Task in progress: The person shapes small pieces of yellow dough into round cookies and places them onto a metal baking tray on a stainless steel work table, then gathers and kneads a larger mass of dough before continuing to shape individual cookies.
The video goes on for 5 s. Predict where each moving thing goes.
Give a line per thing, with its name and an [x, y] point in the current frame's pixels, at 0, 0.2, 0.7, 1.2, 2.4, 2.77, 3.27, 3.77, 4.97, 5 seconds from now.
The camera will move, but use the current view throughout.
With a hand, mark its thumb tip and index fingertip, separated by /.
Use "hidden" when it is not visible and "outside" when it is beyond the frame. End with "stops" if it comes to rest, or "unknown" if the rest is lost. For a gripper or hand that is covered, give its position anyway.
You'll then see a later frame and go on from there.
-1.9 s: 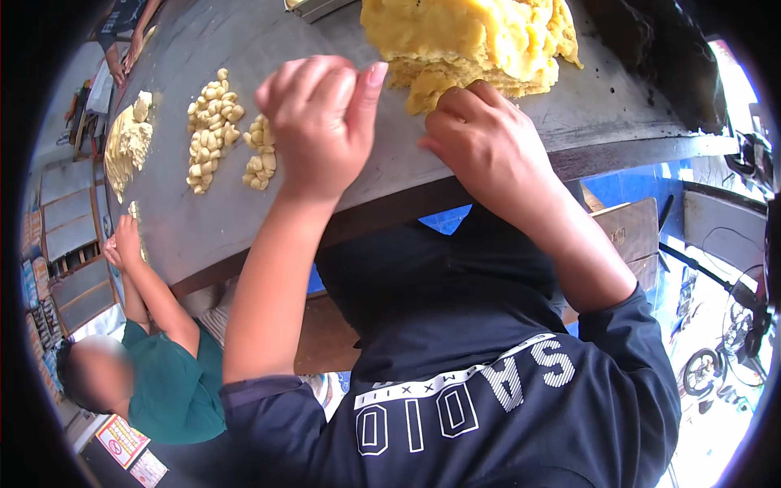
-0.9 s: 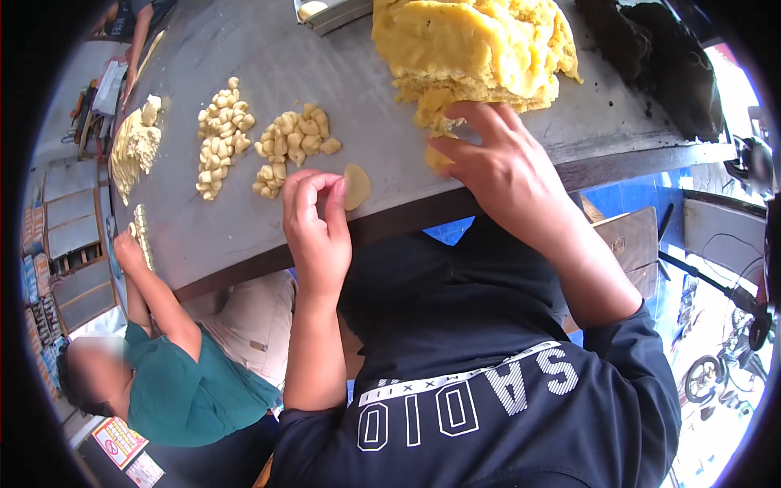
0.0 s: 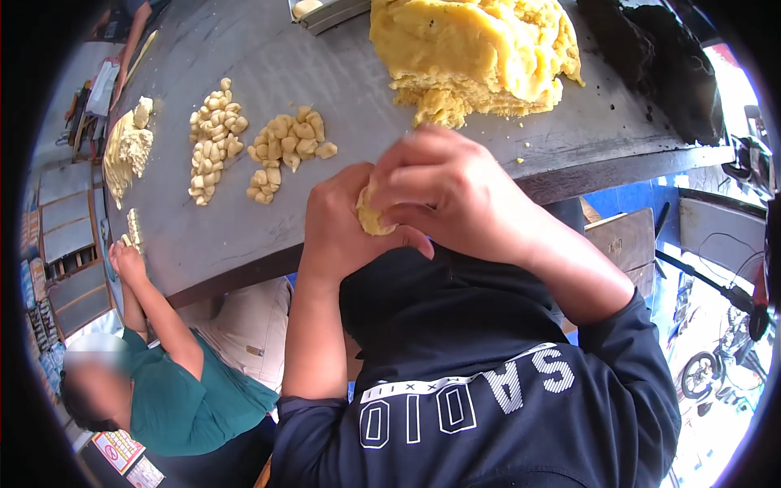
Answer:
small pale dough piece: [369, 212] [377, 221] [366, 197] [340, 206] hidden [357, 178] [358, 192] [356, 201] [318, 108] [308, 50]
small lump of yellow dough: hidden hidden hidden hidden hidden [447, 161] [412, 168] [441, 147] [448, 141] [445, 141]
left hand: [430, 237]/[388, 189] [426, 228]/[388, 199] [398, 206]/[384, 182] [370, 188]/[362, 209] [359, 175]/[360, 194] [361, 181]/[357, 147] [361, 202]/[355, 146] [357, 194]/[350, 159] [313, 174]/[302, 166] [284, 147]/[281, 145]
right hand: [402, 221]/[383, 199] [383, 203]/[362, 170] [403, 172]/[395, 145] [448, 164]/[439, 144] [439, 162]/[440, 160] [474, 175]/[453, 156] [445, 182]/[424, 172] [446, 185]/[442, 166] [453, 175]/[434, 162] [452, 170]/[436, 156]

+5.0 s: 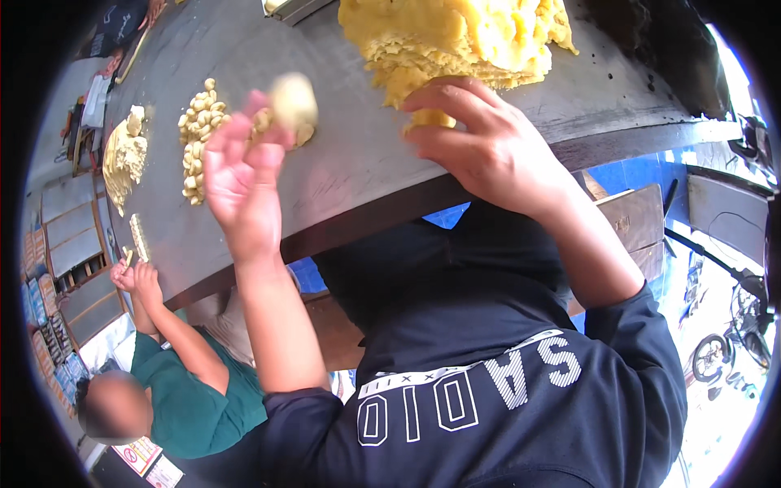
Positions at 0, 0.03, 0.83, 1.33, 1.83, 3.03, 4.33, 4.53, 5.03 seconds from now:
small pale dough piece: [293, 100] [276, 44] hidden hidden hidden hidden hidden hidden hidden
small pale dough piece: hidden hidden [326, 175] [327, 176] [328, 177] [342, 186] [336, 170] [351, 191] [344, 201]
small lump of yellow dough: [430, 120] [426, 120] [433, 120] [436, 120] hidden [349, 192] hidden hidden hidden
left hand: [293, 167]/[283, 159] [261, 143]/[259, 141] [325, 188]/[319, 164] [395, 101]/[366, 116] [281, 107]/[296, 121] [400, 190]/[365, 165] [372, 175]/[352, 163] [407, 202]/[363, 173] [413, 206]/[366, 200]
right hand: [438, 155]/[416, 143] [436, 150]/[418, 137] [420, 135]/[424, 129] [446, 139]/[439, 124] [433, 136]/[432, 124] [387, 213]/[360, 199] [428, 129]/[417, 124] [389, 182]/[389, 171] [397, 138]/[400, 118]

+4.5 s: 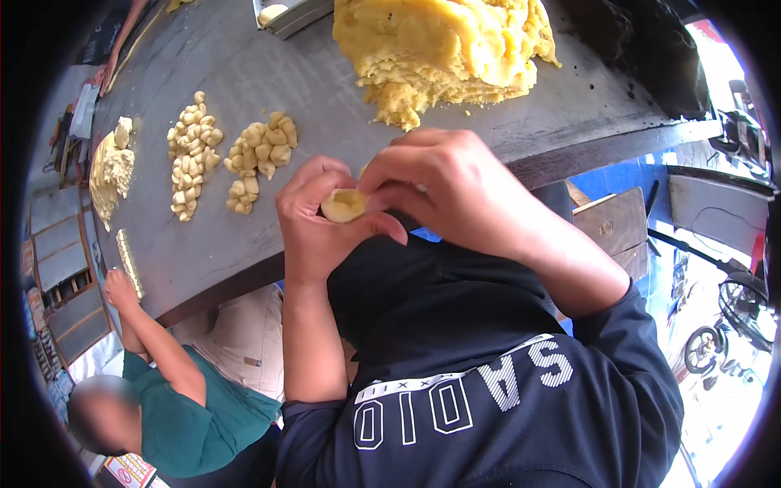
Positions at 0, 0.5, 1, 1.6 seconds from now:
small pale dough piece: [344, 205] [337, 214] [333, 201] [330, 187]
small lump of yellow dough: hidden [388, 109] [394, 119] [399, 131]
left hand: [398, 215]/[356, 187] [405, 218]/[358, 214] [307, 175]/[321, 200] [327, 200]/[335, 183]
right hand: [383, 196]/[383, 185] [390, 152]/[392, 133] [396, 168]/[399, 152] [430, 165]/[410, 150]

